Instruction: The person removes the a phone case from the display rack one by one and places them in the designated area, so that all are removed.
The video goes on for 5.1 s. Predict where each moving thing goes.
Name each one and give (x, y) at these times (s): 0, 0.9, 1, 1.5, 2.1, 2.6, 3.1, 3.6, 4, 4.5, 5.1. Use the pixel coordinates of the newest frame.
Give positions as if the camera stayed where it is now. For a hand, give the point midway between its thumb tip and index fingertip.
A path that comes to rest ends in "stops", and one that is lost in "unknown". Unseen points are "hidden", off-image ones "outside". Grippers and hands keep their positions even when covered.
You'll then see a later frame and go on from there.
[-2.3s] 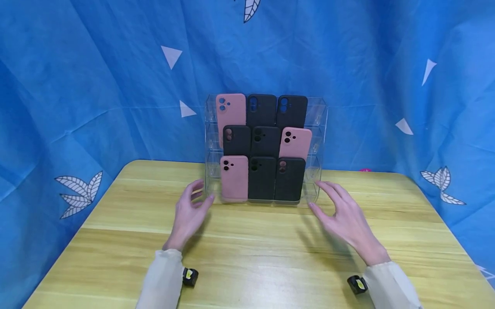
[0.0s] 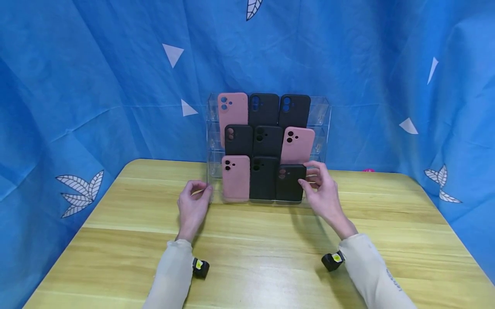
black phone case: (291, 183) (288, 184) (287, 188) (279, 208) (268, 220) (256, 225) (244, 229) (237, 230) stops
right hand: (303, 172) (304, 170) (302, 174) (293, 190) (280, 200) (266, 206) (254, 210) (248, 211) (246, 212) (246, 213) (250, 209)

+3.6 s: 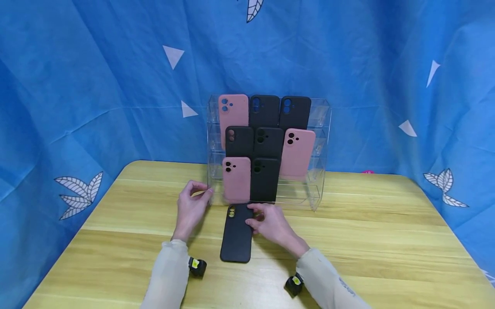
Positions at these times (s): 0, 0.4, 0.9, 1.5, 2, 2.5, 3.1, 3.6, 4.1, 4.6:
right hand: (248, 213) (246, 213) (246, 215) (251, 211) (262, 197) (277, 179) (277, 176) (277, 178) (278, 178) (280, 175)

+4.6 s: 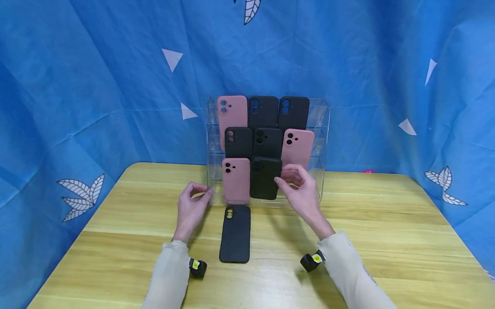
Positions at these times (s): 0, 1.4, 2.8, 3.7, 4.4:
black phone case: (265, 180) (266, 200) (268, 225) (265, 233) (264, 234)
right hand: (280, 175) (282, 193) (282, 206) (275, 216) (274, 218)

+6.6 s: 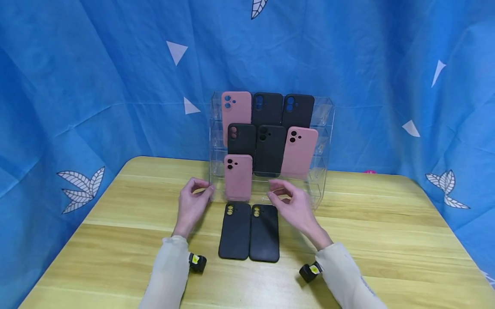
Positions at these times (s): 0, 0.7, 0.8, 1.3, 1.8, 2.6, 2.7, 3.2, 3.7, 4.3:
pink phone case: (238, 178) (238, 178) (238, 178) (238, 178) (238, 181) (242, 176) (245, 176) (257, 179) (267, 188) (277, 202)
right hand: (269, 188) (256, 169) (255, 168) (252, 165) (251, 170) (256, 162) (259, 160) (271, 160) (280, 167) (289, 179)

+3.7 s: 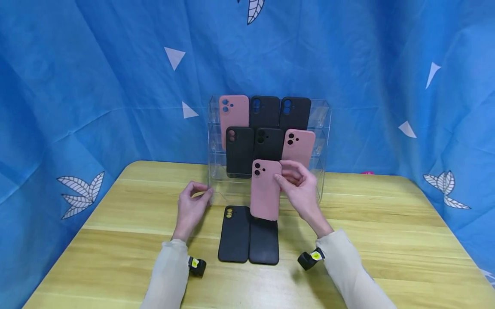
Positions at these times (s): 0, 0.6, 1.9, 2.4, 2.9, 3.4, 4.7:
pink phone case: (265, 190) (276, 204) (295, 231) (295, 234) (295, 237) stops
right hand: (278, 169) (287, 181) (304, 206) (304, 210) (303, 214) (302, 216) (316, 163)

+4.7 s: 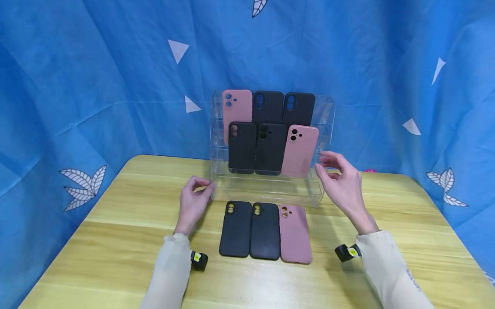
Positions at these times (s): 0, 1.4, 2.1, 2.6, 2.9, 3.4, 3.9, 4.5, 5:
pink phone case: (300, 151) (297, 152) (298, 145) (301, 147) (302, 153) (307, 166) (313, 184) (319, 203) (324, 215)
right hand: (319, 159) (312, 141) (312, 136) (316, 135) (317, 139) (321, 151) (326, 167) (330, 183) (333, 193)

